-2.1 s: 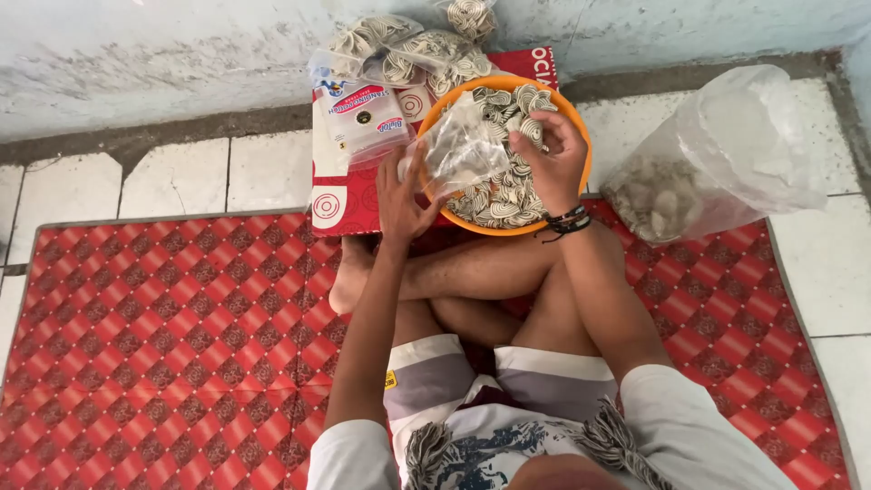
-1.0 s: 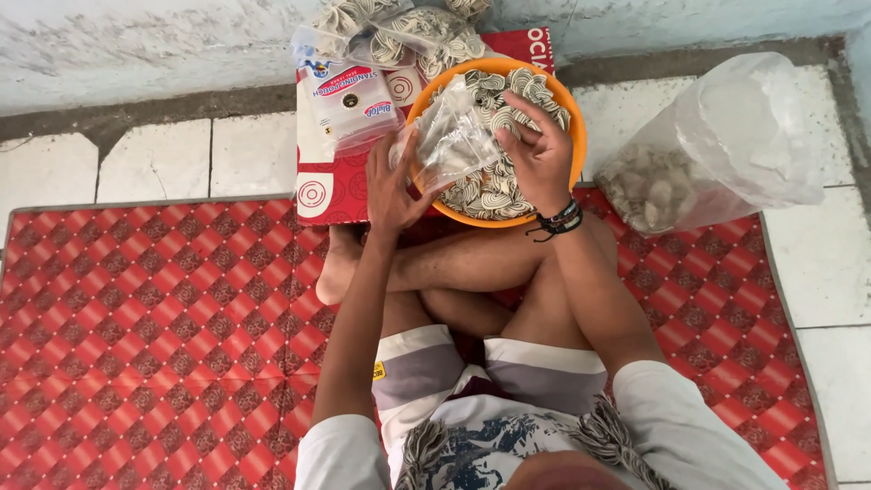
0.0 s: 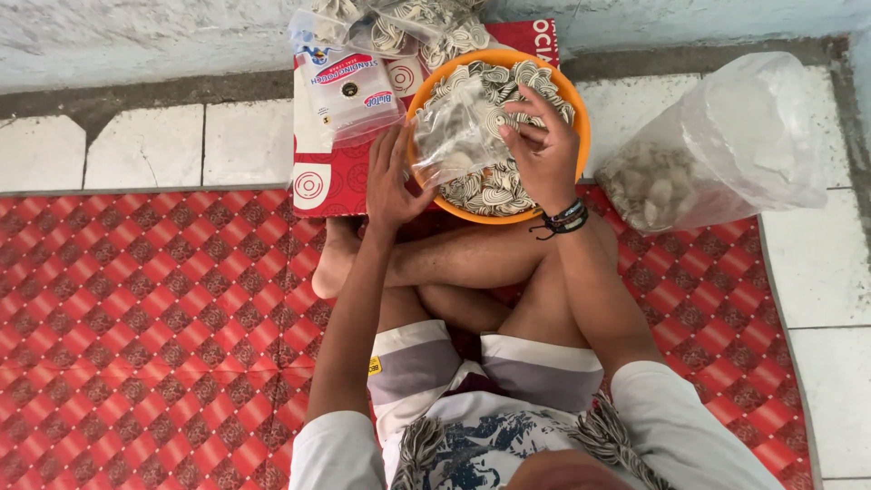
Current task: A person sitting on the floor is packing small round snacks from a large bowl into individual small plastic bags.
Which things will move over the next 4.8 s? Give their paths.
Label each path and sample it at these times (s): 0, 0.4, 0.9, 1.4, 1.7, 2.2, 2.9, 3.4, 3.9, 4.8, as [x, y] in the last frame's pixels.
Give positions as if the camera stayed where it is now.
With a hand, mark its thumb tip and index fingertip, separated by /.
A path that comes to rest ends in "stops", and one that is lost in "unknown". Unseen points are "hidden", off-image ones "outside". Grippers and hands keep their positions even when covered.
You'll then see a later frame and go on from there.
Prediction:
small clear plastic pouch: [456, 133] [454, 133] [452, 134] [410, 119] [419, 118] [423, 118] [448, 126] [450, 127] [448, 127] [418, 126]
round striped snack: [498, 120] [499, 128] [479, 126] [391, 157] [396, 159] [397, 161] hidden hidden hidden hidden
pale round snack: hidden hidden hidden hidden [455, 167] [459, 159] [497, 111] [483, 125] [414, 160] hidden
left hand: [444, 180]/[410, 125] [440, 176]/[406, 127] [434, 179]/[404, 127] [425, 167]/[371, 122] [431, 168]/[379, 121] [432, 167]/[382, 121] [434, 175]/[406, 128] [433, 181]/[409, 127] [439, 181]/[408, 128] [426, 169]/[373, 122]
right hand: [505, 126]/[522, 85] [512, 135]/[507, 102] [494, 138]/[514, 92] [489, 147]/[493, 126] [453, 185]/[464, 159] [473, 164]/[471, 158] [514, 131]/[509, 112] [502, 126]/[510, 102] [503, 127]/[501, 119] [471, 176]/[470, 145]

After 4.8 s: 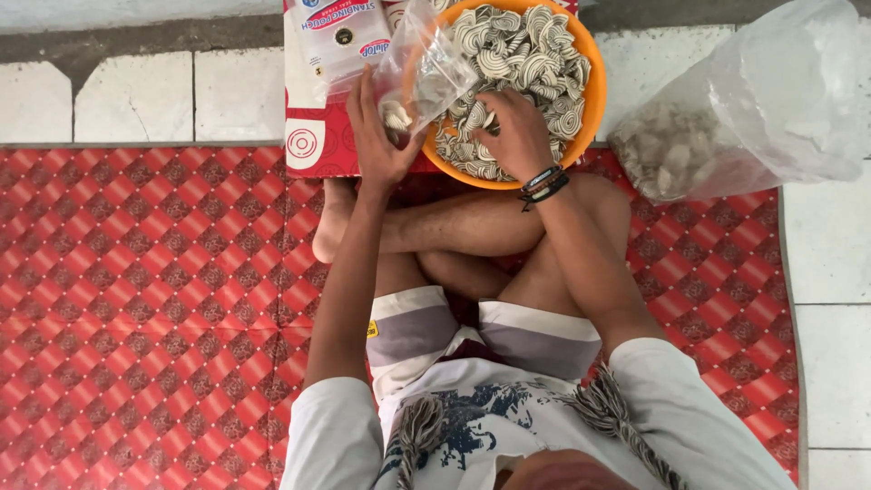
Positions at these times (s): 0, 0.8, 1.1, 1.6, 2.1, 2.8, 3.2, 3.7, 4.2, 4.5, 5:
small clear plastic pouch: [419, 76] [439, 84] [441, 87] [442, 93] [445, 100] stops
curved cream striped snack: hidden [495, 67] [493, 59] [492, 66] [457, 109] [408, 126] stops
left hand: [429, 126]/[369, 71] [436, 141]/[390, 82] [435, 140]/[390, 81] [436, 138]/[391, 83] [442, 141]/[395, 85] stops
right hand: [478, 134]/[478, 98] [507, 87]/[517, 56] [501, 90]/[517, 51] [513, 84]/[513, 59] [494, 101]/[487, 71] [465, 165]/[469, 143] [471, 148]/[468, 136] [459, 161]/[445, 147] [469, 172]/[476, 146] [479, 167]/[472, 151] [482, 127]/[482, 113]

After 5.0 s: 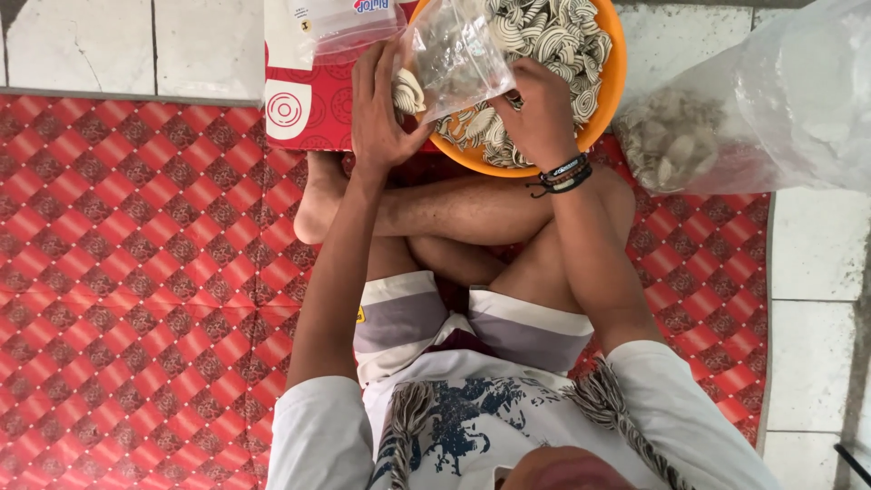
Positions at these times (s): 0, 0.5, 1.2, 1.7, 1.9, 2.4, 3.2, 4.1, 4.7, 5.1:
small clear plastic pouch: [450, 61] [452, 56] [451, 60] [450, 61] [449, 59] [449, 60] [450, 57] [450, 54] [453, 48] [459, 44]
right hand: [490, 95]/[492, 80] [465, 132]/[464, 107] [463, 135]/[449, 105] [459, 128]/[458, 102] [461, 112]/[464, 98] [454, 126]/[444, 87] [459, 114]/[449, 86] [462, 137]/[473, 95] [473, 112]/[471, 85] [534, 42]/[547, 19]

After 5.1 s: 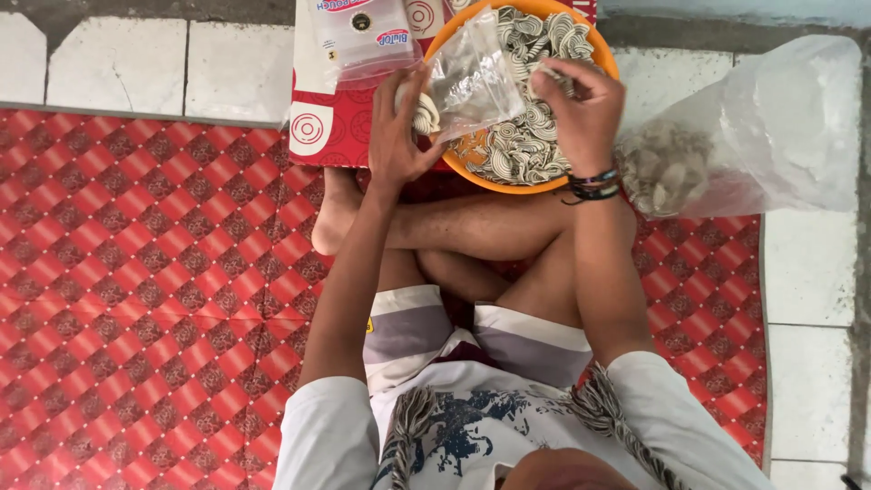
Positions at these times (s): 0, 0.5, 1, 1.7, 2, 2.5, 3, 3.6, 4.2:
left hand: [456, 137]/[424, 69] [457, 135]/[430, 69] [459, 133]/[429, 67] [452, 134]/[429, 71] [453, 133]/[428, 68] [452, 121]/[418, 60] [454, 128]/[423, 63] [454, 113]/[417, 58] [453, 118]/[413, 60]
right hand: [533, 78]/[544, 60] [511, 60]/[518, 43] [518, 64]/[521, 45] [526, 66]/[526, 48] [528, 59]/[525, 47] [529, 62]/[531, 54] [528, 47]/[526, 36] [523, 47]/[522, 33] [510, 39]/[505, 25]

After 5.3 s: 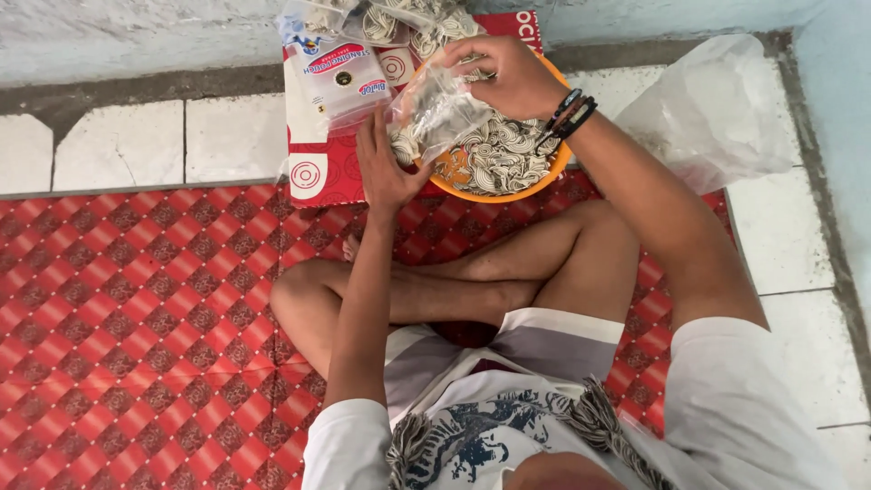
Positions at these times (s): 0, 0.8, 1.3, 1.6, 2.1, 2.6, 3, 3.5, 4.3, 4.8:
small clear plastic pouch: [438, 114] [431, 113] [432, 109] [432, 109] [431, 108] [430, 109] [416, 109] [414, 97] [435, 107] [436, 109]
left hand: [437, 159]/[380, 104] [434, 154]/[386, 116] [425, 151]/[384, 114] [424, 151]/[383, 114] [427, 149]/[382, 113] [427, 149]/[382, 115] [435, 149]/[369, 114] [425, 145]/[368, 111] [434, 158]/[393, 111] [434, 159]/[396, 111]
right hand: [479, 92]/[452, 67] [477, 70]/[449, 50] [465, 77]/[463, 64] [460, 80]/[466, 49] [461, 79]/[467, 71] [466, 88]/[461, 86] [445, 120]/[447, 109] [476, 75]/[466, 48] [471, 144]/[472, 133] [473, 143]/[470, 138]

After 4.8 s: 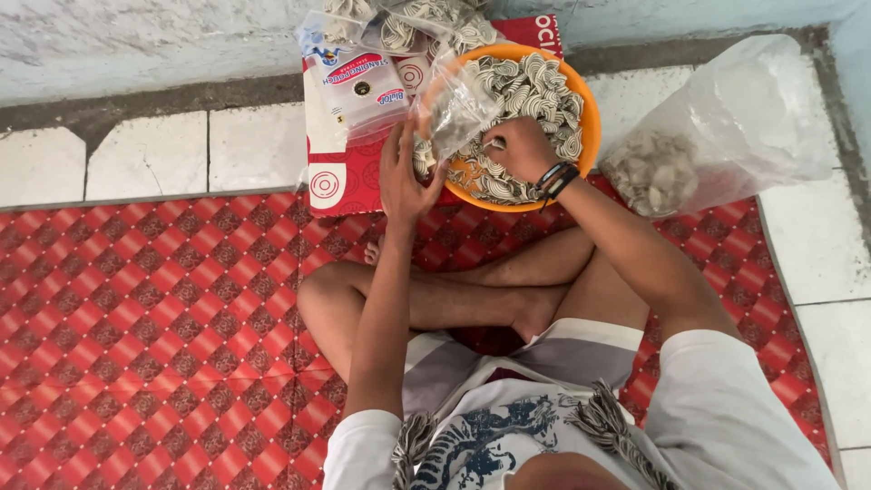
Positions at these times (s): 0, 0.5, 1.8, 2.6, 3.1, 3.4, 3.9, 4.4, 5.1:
small clear plastic pouch: [450, 113] [455, 113] [440, 115] [384, 108] [412, 115] [439, 118] stops
round spiral snack: hidden hidden hidden hidden [483, 131] [503, 98] [481, 85] [486, 83] [485, 79]
left hand: [449, 162]/[411, 116] [451, 163]/[414, 115] [443, 159]/[389, 120] [404, 148]/[360, 117] [423, 152]/[383, 115] [441, 165]/[407, 116] stops
right hand: [488, 146]/[485, 141] [510, 69]/[513, 55] [472, 112]/[468, 59] [478, 84]/[479, 41] [486, 134]/[487, 123] [504, 102]/[503, 82] [493, 101]/[488, 75] [498, 88]/[477, 73] [497, 78]/[492, 60]

